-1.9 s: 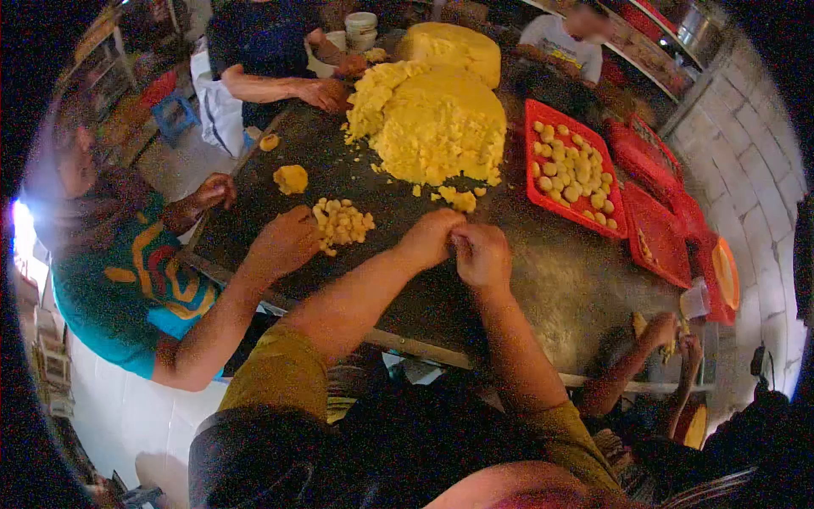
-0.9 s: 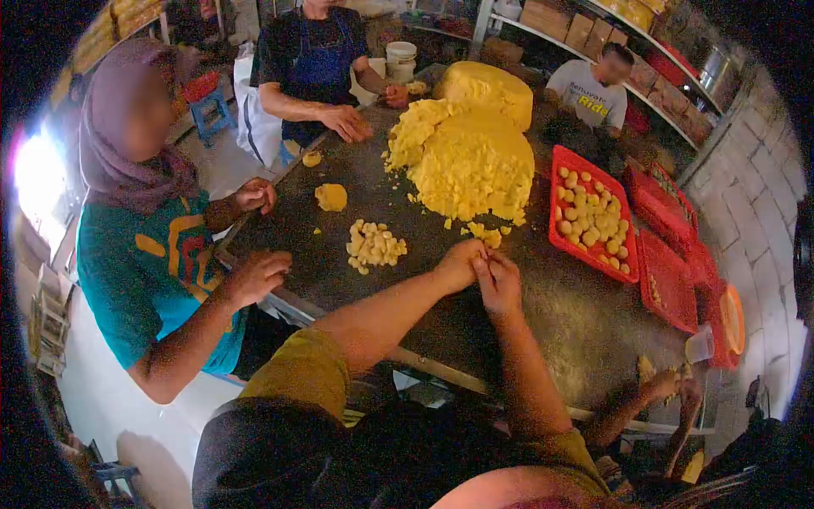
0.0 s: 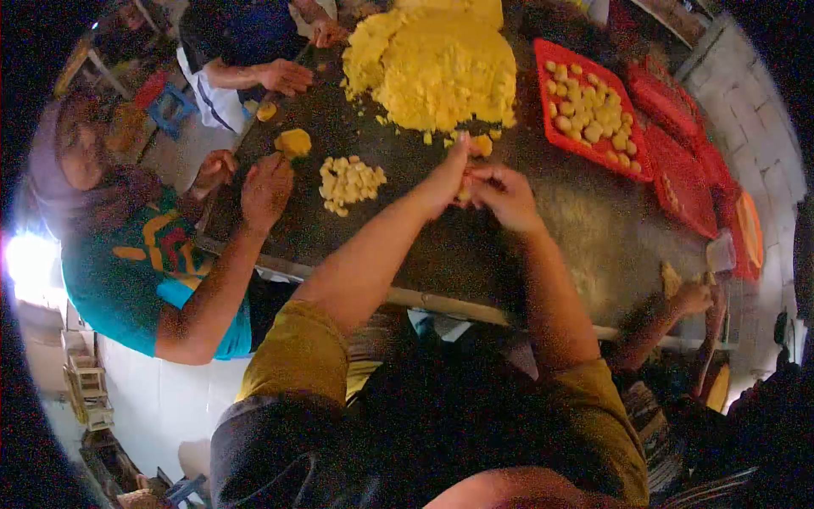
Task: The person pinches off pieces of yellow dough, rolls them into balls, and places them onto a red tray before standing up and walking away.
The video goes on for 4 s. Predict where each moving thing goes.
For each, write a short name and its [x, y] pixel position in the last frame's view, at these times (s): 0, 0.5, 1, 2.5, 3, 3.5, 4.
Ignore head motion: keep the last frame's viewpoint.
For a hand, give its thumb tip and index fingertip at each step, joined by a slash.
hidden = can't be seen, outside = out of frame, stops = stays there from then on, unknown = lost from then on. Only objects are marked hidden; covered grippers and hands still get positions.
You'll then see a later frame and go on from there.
small filled dough ball: [464, 192] [472, 157] hidden [530, 179] [522, 182] [513, 176] [518, 181]
left hand: [462, 135]/[484, 152] [464, 132]/[481, 151] [488, 164]/[494, 163] [436, 130]/[436, 123] [442, 126]/[439, 124] [443, 128]/[442, 130] [448, 128]/[446, 131]
right hand: [470, 183]/[466, 173] [481, 171]/[481, 158] [496, 161]/[508, 149] [549, 153]/[527, 165] [541, 146]/[518, 162] [523, 153]/[509, 159] [518, 159]/[514, 165]

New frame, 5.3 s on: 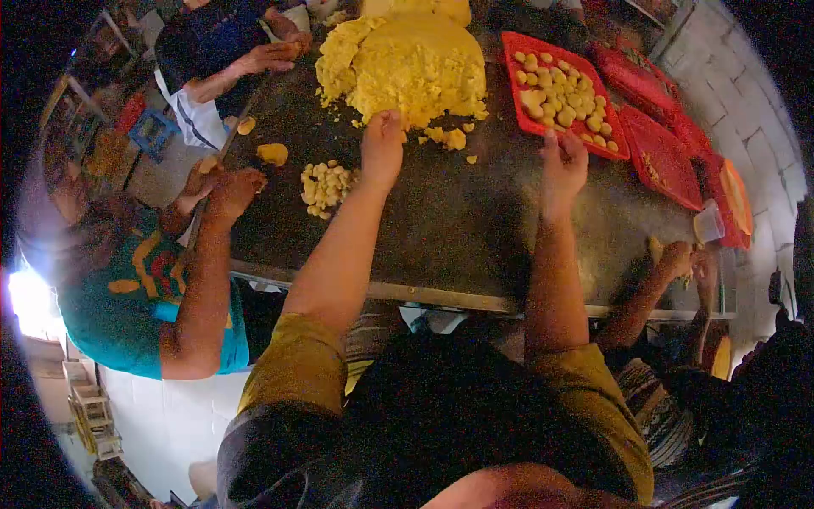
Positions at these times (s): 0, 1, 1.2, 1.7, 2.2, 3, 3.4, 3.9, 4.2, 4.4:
yellow dough portion shaped into a ball: [453, 139] [482, 127] [484, 129] [472, 131] [472, 139] [471, 153] [475, 151] [481, 148] [485, 147] [487, 146]
left hand: [400, 115]/[394, 117] [368, 156]/[344, 154] [364, 174]/[347, 165] [354, 146]/[354, 131] [373, 131]/[369, 121] [380, 125]/[374, 120] [381, 128]/[380, 120] [381, 131]/[382, 119] [424, 173]/[418, 161] [444, 214]/[436, 197]
right hand: [552, 133]/[557, 129] [492, 107]/[480, 102] [493, 103]/[477, 112] [488, 109]/[470, 114] [457, 125]/[459, 117] [477, 135]/[471, 147] [447, 187]/[433, 179] [419, 199]/[406, 195] [467, 146]/[465, 143] [497, 122]/[484, 121]

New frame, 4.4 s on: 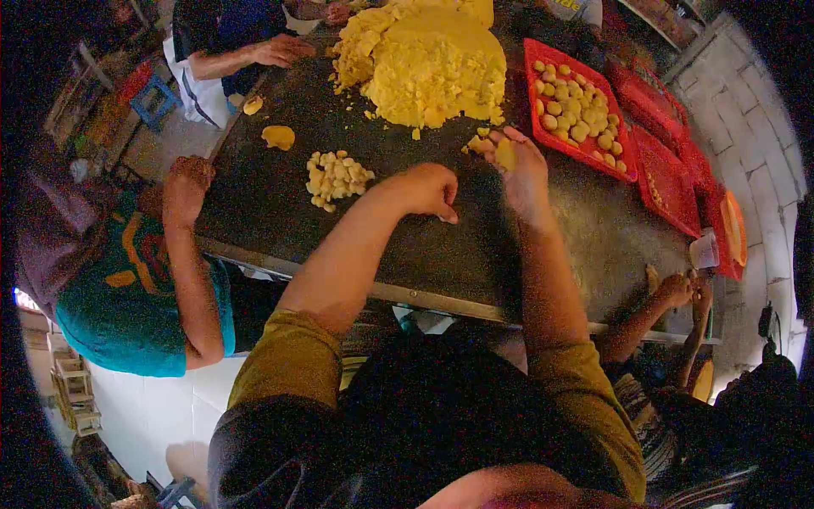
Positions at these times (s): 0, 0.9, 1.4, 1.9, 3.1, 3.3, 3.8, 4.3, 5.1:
yellow dough portion shaped into a ball: [505, 154] [520, 153] [517, 175] hidden [482, 149] [477, 151] [466, 157] stops
pale dough wrapper piece: hidden hidden [449, 225] [443, 218] [458, 147] [456, 149] [452, 153] [448, 158] [453, 152]
left hand: [454, 218]/[446, 200] [493, 187]/[498, 154] [484, 172]/[477, 142] [444, 125]/[437, 114] [459, 155]/[459, 148] [455, 163]/[458, 153] [451, 161]/[454, 152] [455, 163]/[460, 146] [464, 170]/[467, 144]
right hand: [519, 131]/[505, 129] [533, 133]/[517, 125] [524, 130]/[520, 157] [458, 222]/[454, 213] [481, 151]/[488, 141] [460, 163]/[463, 150] [472, 166]/[471, 151] [466, 169]/[465, 152] [464, 166]/[466, 149]

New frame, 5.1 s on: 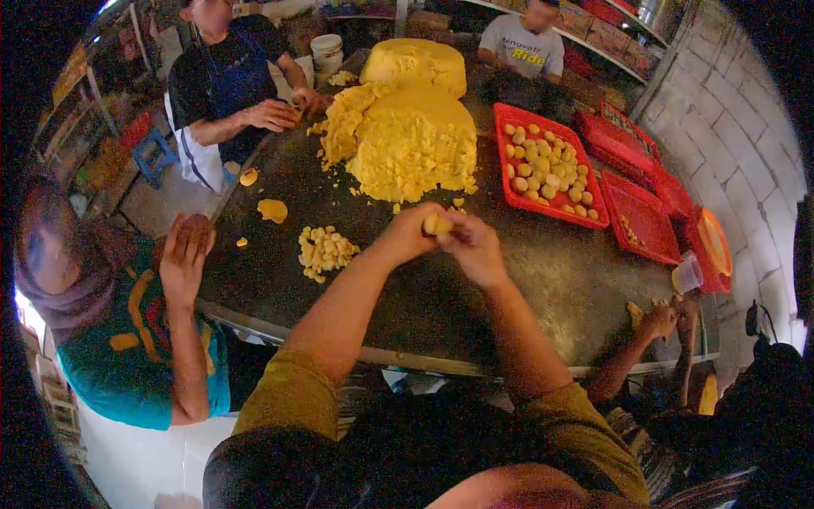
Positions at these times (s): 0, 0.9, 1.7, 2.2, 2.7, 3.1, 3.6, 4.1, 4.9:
yellow dough portion shaped into a ball: [439, 225] [434, 227] [431, 231] [433, 233] [436, 234] [437, 236] hidden hidden [424, 215]
left hand: [440, 240]/[442, 216] [434, 234]/[440, 221] [430, 234]/[433, 221] [433, 243]/[439, 234] [438, 241]/[443, 232] [446, 245]/[451, 229] [440, 232]/[436, 224] [442, 209]/[434, 206] [447, 222]/[436, 205]
right hand: [440, 237]/[441, 221] [441, 236]/[441, 221] [441, 237]/[439, 224] [440, 241]/[435, 233] [444, 236]/[446, 227] [445, 233]/[447, 227] [437, 235]/[441, 227] [451, 227]/[449, 216] [466, 228]/[462, 219]

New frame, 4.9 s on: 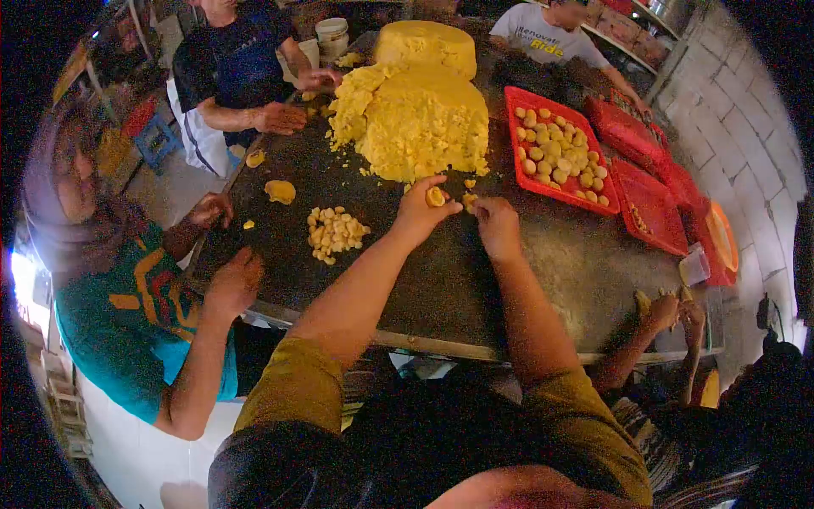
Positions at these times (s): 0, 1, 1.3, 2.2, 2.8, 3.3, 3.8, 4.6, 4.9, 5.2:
yellow dough portion shaped into a ball: [436, 196] hidden hidden [449, 211] hidden hidden [461, 214] [459, 235] stops
left hand: [460, 204]/[449, 187] [451, 217]/[456, 207] [458, 215]/[455, 207] [446, 178]/[464, 194] [434, 175]/[458, 189] [443, 178]/[452, 191] [460, 197]/[471, 206] [402, 158]/[393, 152] [395, 157]/[389, 154] [399, 159]/[398, 159]
right hand: [478, 210]/[475, 201] [462, 212]/[457, 202] [472, 217]/[456, 202] [463, 203]/[460, 201] [454, 211]/[450, 211] [447, 215]/[445, 210] [466, 212]/[467, 197] [468, 237]/[467, 224] [463, 246]/[465, 232] [470, 257]/[464, 233]

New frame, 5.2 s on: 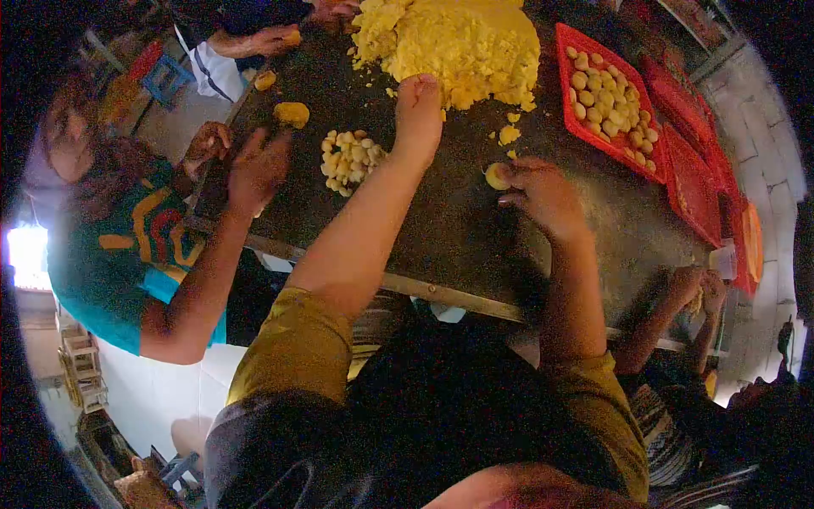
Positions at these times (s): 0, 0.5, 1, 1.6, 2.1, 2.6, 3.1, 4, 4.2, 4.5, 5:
yellow dough portion shaped into a ball: [499, 176] [528, 158] [535, 158] [549, 162] [538, 166] [530, 159] hidden hidden hidden hidden hidden
crumbly yellow dough lump: [509, 134] [509, 134] [509, 134] [509, 134] [509, 134] [509, 134] [509, 134] [509, 134] [509, 134] [520, 138] [541, 148]
left hand: [434, 80]/[433, 80] [452, 93]/[448, 93] [467, 100]/[464, 99] [467, 104]/[467, 106] [465, 103]/[466, 105] [426, 118]/[403, 106] [391, 149]/[386, 140] [413, 104]/[412, 105] [416, 100]/[415, 98] [424, 99]/[420, 96] [428, 100]/[423, 98]
right hand: [508, 201]/[503, 173] [527, 138]/[522, 146] [558, 124]/[532, 133] [563, 127]/[538, 142] [561, 126]/[534, 144] [538, 152]/[531, 142] [512, 146]/[504, 132] [506, 123]/[505, 120] [517, 129]/[514, 124] [484, 145]/[482, 130] [560, 119]/[545, 119]

